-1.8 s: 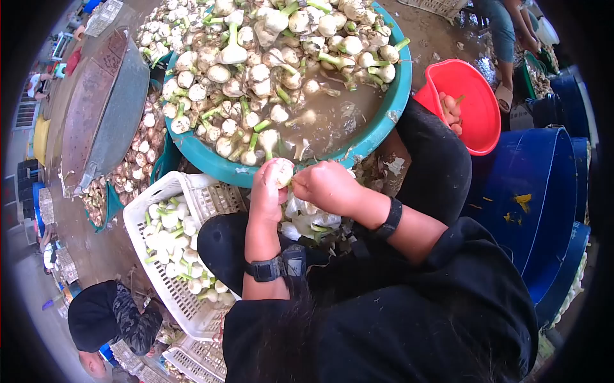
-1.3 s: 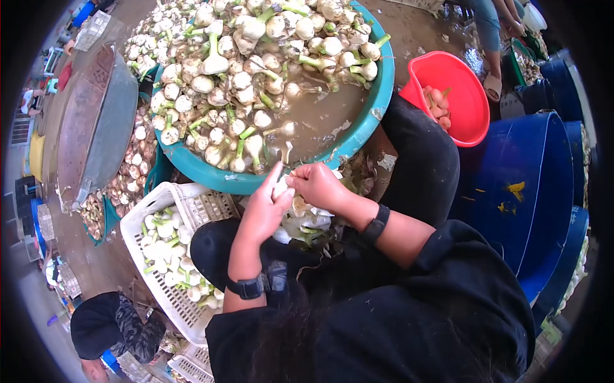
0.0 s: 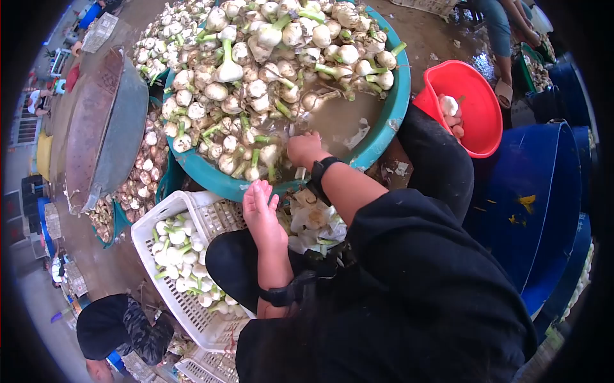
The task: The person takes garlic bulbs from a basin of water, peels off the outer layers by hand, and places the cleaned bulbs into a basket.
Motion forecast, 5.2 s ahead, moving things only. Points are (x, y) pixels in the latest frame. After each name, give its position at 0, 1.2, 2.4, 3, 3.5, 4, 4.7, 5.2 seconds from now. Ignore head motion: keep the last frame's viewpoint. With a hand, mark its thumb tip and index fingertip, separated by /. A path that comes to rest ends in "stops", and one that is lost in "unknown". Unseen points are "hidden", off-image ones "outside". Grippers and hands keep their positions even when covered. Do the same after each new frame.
garlic bulb with green stem: hidden (294, 200) (279, 200) (286, 210) (318, 199) hidden hidden hidden
left hand: (254, 184)/(258, 178) (301, 207)/(294, 183) (273, 203)/(268, 206) (268, 200)/(271, 204) (292, 198)/(288, 201) (372, 224)/(368, 210) (252, 185)/(261, 180) (283, 174)/(289, 175)
right hand: (287, 145)/(289, 139) (298, 187)/(302, 194) (298, 197)/(305, 203) (294, 203)/(298, 198) (317, 175)/(306, 187) (370, 100)/(328, 108) (319, 112)/(325, 111) (301, 196)/(311, 196)

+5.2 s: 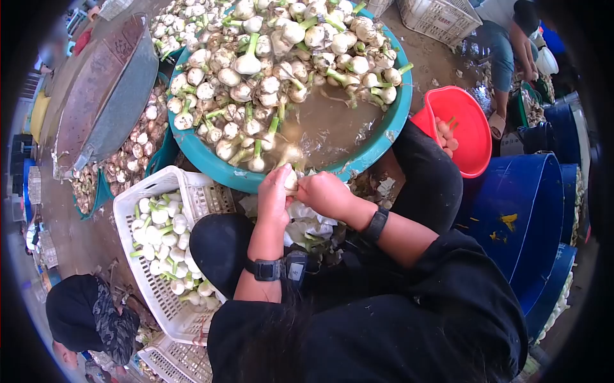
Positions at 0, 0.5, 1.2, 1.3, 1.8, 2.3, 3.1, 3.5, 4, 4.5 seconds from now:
garlic bulb with green stem: (290, 181) (300, 195) (296, 182) (287, 180) (186, 227) hidden hidden hidden hidden hidden
garlic bulb with green stem: hidden hidden (302, 154) (302, 154) (302, 154) (299, 162) (290, 198) (298, 184) (259, 190) (244, 190)
left hand: (285, 162)/(290, 165) (304, 205)/(305, 173) (286, 183)/(282, 175) (268, 178)/(272, 173) (163, 225)/(171, 218) (285, 170)/(261, 160) (280, 175)/(284, 165) (289, 189)/(282, 175) (226, 176)/(238, 183) (231, 186)/(243, 178)
right hand: (299, 186)/(307, 188) (311, 178)/(310, 187) (319, 184)/(310, 185) (316, 207)/(311, 206) (330, 200)/(334, 193) (291, 147)/(305, 137) (304, 187)/(303, 195) (315, 162)/(301, 162) (304, 215)/(309, 195) (391, 141)/(379, 146)

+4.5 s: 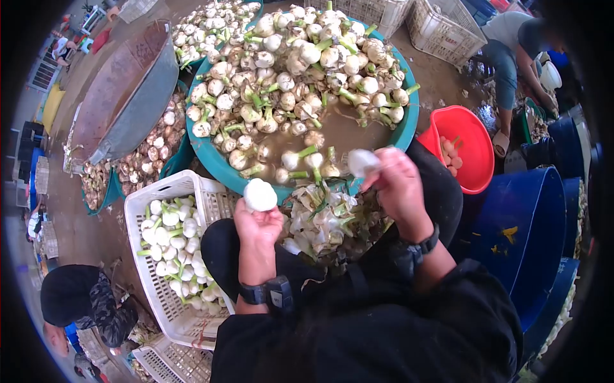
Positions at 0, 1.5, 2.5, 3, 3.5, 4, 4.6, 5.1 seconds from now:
garlic bulb with green stem: hidden (292, 184) (279, 188) (272, 193) (278, 192) (257, 198) hidden hidden
garlic bulb with green stem: hidden hidden (304, 162) (304, 162) (304, 162) (304, 162) (298, 178) (293, 192)
left hand: (246, 192)/(259, 185) (287, 177)/(285, 171) (259, 186)/(269, 184) (265, 187)/(261, 193) (284, 192)/(276, 193) (225, 190)/(240, 192) (256, 168)/(253, 170) (285, 174)/(294, 171)
right hand: (395, 154)/(385, 159) (305, 190)/(306, 201) (368, 197)/(353, 195) (304, 192)/(313, 197) (302, 193)/(308, 195) (274, 210)/(282, 214) (288, 168)/(295, 171) (305, 193)/(306, 203)

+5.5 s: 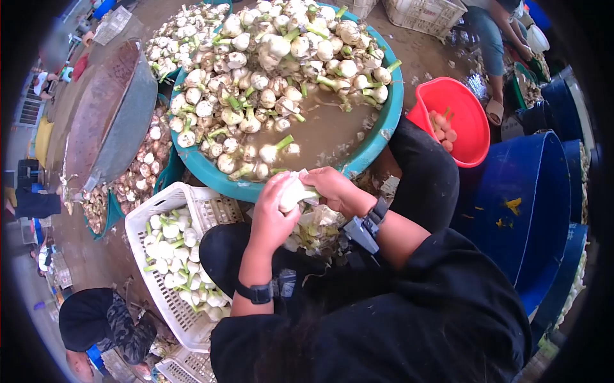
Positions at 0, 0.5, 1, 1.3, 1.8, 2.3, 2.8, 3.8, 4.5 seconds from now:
garlic bulb with green stem: (292, 193) (266, 185) (261, 207) hidden hidden hidden hidden hidden hidden
garlic bulb with green stem: (293, 149) (293, 149) (293, 149) (285, 157) (259, 185) (276, 194) (274, 185) hidden hidden
left hand: (295, 203)/(293, 175) (252, 189)/(256, 182) (236, 190)/(244, 190) (151, 249)/(138, 248) (269, 169)/(261, 171) (269, 174)/(277, 162) (270, 186)/(264, 171) (167, 228)/(156, 226) (277, 177)/(289, 189)
right hand: (299, 172)/(298, 183) (313, 200)/(305, 195) (284, 204)/(278, 182) (290, 168)/(286, 148) (282, 189)/(281, 184) (288, 183)/(294, 195) (303, 179)/(292, 177) (290, 158)/(297, 156) (300, 202)/(309, 202)

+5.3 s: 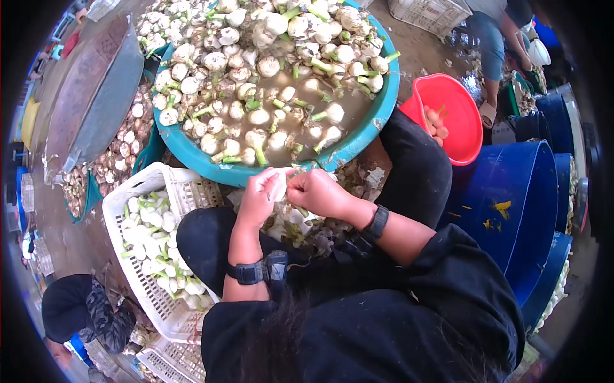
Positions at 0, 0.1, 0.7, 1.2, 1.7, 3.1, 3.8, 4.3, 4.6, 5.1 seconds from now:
garlic bulb with green stem: (279, 187) (284, 189) (284, 179) (236, 179) (243, 186) hidden hidden hidden hidden hidden
garlic bulb with green stem: hidden hidden hidden hidden hidden (283, 188) (246, 166) (253, 187) (267, 183) hidden
left hand: (281, 172)/(292, 166) (282, 173)/(293, 164) (277, 192)/(284, 172) (226, 176)/(241, 174) (229, 175)/(239, 180) (281, 174)/(285, 173) (228, 170)/(237, 166) (227, 170)/(238, 174) (231, 167)/(249, 175) (249, 157)/(257, 163)
right hand: (289, 190)/(295, 193) (291, 185)/(292, 197) (288, 173)/(285, 180) (370, 145)/(347, 146) (298, 214)/(292, 197) (296, 183)/(305, 187) (329, 182)/(318, 177) (270, 196)/(268, 172) (293, 166)/(284, 160) (298, 138)/(308, 140)

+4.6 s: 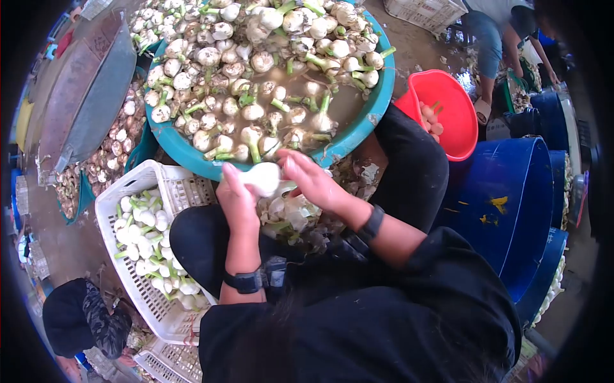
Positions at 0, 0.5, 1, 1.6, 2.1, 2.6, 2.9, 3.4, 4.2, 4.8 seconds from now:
garlic bulb with green stem: hidden hidden (258, 175) (263, 177) (277, 149) (227, 172) (224, 176) hidden hidden hidden
garlic bulb with green stem: hidden hidden hidden hidden hidden hidden hidden (338, 104) (261, 147) (263, 158)
left hand: (225, 163)/(243, 171) (243, 153)/(252, 158) (250, 156)/(257, 158) (241, 157)/(260, 151) (276, 183)/(275, 179) (206, 172)/(215, 164) (206, 172)/(215, 166) (115, 247)/(105, 256) (250, 126)/(259, 131) (255, 139)/(262, 132)
right hand: (288, 161)/(279, 156) (292, 134)/(302, 136) (275, 182)/(282, 182) (278, 170)/(279, 182) (305, 139)/(297, 138) (340, 161)/(321, 138) (300, 183)/(297, 169) (319, 119)/(326, 108) (278, 155)/(287, 159) (281, 165)/(287, 179)

